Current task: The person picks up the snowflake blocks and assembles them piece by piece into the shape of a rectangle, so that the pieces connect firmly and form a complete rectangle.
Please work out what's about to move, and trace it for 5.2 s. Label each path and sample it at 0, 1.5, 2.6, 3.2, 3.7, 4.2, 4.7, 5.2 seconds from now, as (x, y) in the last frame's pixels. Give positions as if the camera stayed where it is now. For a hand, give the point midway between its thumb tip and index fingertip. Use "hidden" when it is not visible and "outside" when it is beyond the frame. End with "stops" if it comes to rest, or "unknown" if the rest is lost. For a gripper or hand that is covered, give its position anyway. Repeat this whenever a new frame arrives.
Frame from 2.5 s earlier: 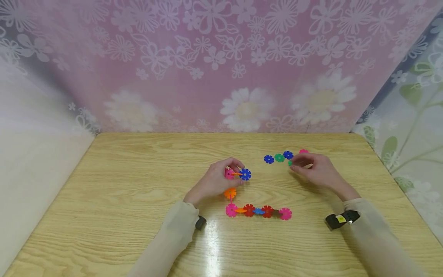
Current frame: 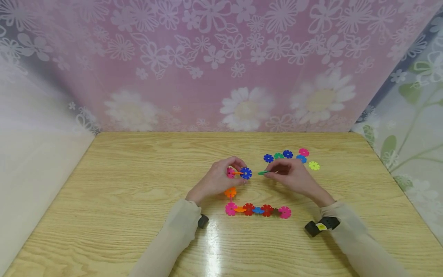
green snowflake block: (263, 172) (255, 171) stops
dark blue snowflake block: (269, 158) (269, 158) (269, 158) (268, 158) (271, 160) (272, 162) (272, 165) (268, 170)
right hand: (270, 174) (259, 174) (276, 158) (273, 159) (275, 161) (278, 161) (279, 163) (275, 168)

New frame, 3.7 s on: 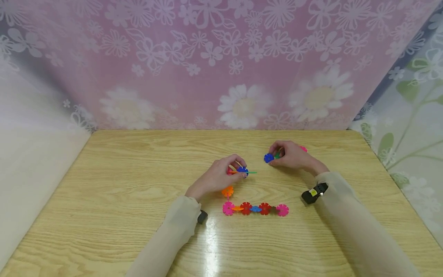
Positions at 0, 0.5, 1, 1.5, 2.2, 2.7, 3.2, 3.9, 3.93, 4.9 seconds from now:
dark blue snowflake block: (269, 158) (270, 160) (270, 163) (266, 168) (261, 171) (260, 172) stops
right hand: (273, 159) (276, 159) (277, 162) (273, 167) (270, 168) (267, 169) (266, 168) (262, 169) (262, 169) (275, 166)

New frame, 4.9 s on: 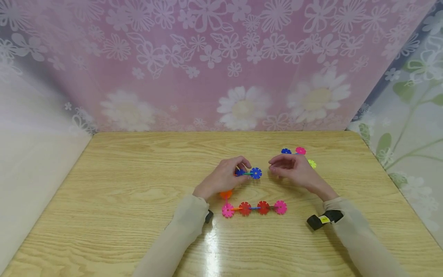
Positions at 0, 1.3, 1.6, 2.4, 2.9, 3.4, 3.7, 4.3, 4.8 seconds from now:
green snowflake block: hidden (279, 164) (278, 168) (268, 172) (265, 172) (263, 173) stops
right hand: (274, 167) (284, 166) (285, 168) (275, 173) (270, 173) (269, 174) (271, 172) (284, 161) (290, 157)

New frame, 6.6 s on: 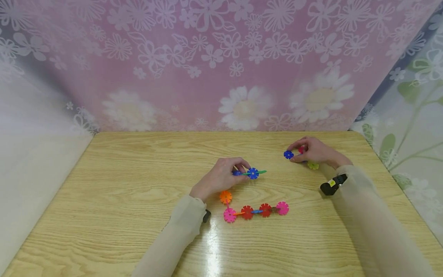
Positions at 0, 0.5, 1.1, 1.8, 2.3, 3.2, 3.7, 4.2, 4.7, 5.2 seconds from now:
multicolored snowflake block assembly: (226, 197) (226, 197) (226, 197) (226, 197) (226, 197) (226, 197) (226, 197) (227, 208) (238, 217) (237, 218)
green snowflake block: (246, 173) (246, 173) (245, 174) (246, 174) (246, 173) (246, 173) (245, 172) (237, 180) (229, 188) (228, 187)
dark blue snowflake block: (253, 174) (253, 173) (253, 174) (253, 174) (254, 173) (254, 173) (253, 172) (235, 171) (232, 180) (230, 180)
green snowflake block: (262, 172) (261, 172) (262, 172) (262, 173) (263, 172) (262, 172) (261, 171) (241, 166) (234, 173) (233, 173)
dark blue snowflake block: (289, 155) (290, 156) (285, 164) (277, 169) (272, 170) (269, 170) (269, 170) (246, 161) (236, 168) (236, 168)
left hand: (253, 174) (253, 174) (253, 174) (254, 175) (254, 175) (255, 173) (254, 173) (241, 172) (239, 180) (236, 167)
right hand: (292, 155) (295, 155) (292, 161) (286, 167) (281, 168) (276, 168) (287, 166) (311, 167) (317, 167) (316, 165)

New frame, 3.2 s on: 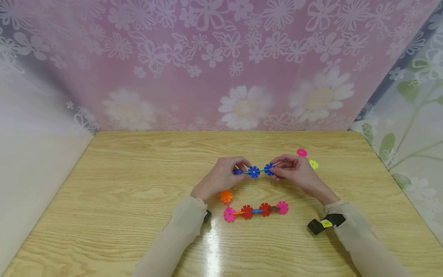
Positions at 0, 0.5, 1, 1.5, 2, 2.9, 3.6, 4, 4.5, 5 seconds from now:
multicolored snowflake block assembly: (226, 196) (226, 196) (227, 207) (238, 216) (237, 217) (237, 217) (238, 218) (238, 219) (240, 222) (241, 225)
green snowflake block: (246, 172) (245, 171) (237, 179) (229, 187) (228, 186) (228, 186) (226, 188) (225, 189) (224, 193) (225, 196)
dark blue snowflake block: (254, 172) (253, 171) (235, 170) (232, 180) (230, 179) (231, 179) (228, 179) (225, 180) (224, 183) (226, 187)
green snowflake block: (262, 171) (261, 170) (241, 165) (234, 173) (233, 172) (233, 172) (230, 171) (227, 172) (225, 176) (226, 179)
dark blue snowflake block: (269, 169) (269, 169) (246, 160) (236, 167) (236, 167) (236, 167) (231, 164) (228, 164) (226, 167) (227, 171)
yellow snowflake block: (314, 164) (314, 164) (314, 164) (314, 164) (313, 164) (314, 163) (314, 165) (296, 164) (269, 165) (256, 167)
left hand: (255, 173) (254, 172) (241, 171) (239, 179) (236, 166) (238, 165) (234, 163) (230, 163) (228, 167) (229, 170)
right hand: (276, 167) (286, 165) (310, 167) (317, 166) (316, 164) (317, 165) (319, 166) (303, 166) (276, 167) (263, 168)

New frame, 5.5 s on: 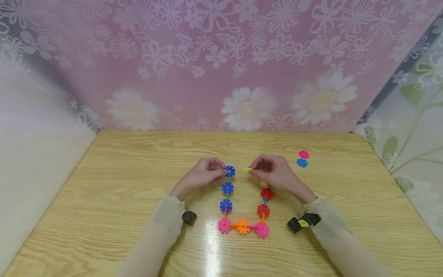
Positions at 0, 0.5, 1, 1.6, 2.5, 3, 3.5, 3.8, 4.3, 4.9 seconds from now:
yellow snowflake block: (248, 169) (241, 171) (239, 173) stops
light blue snowflake block: (302, 162) (302, 162) (302, 162) (302, 162) (302, 162) (302, 162) (302, 162) (303, 162) (297, 164) (280, 163)
right hand: (255, 172) (249, 173) (246, 174) (255, 171) (302, 164) (311, 163) (307, 163) (307, 163) (304, 162) (288, 163)

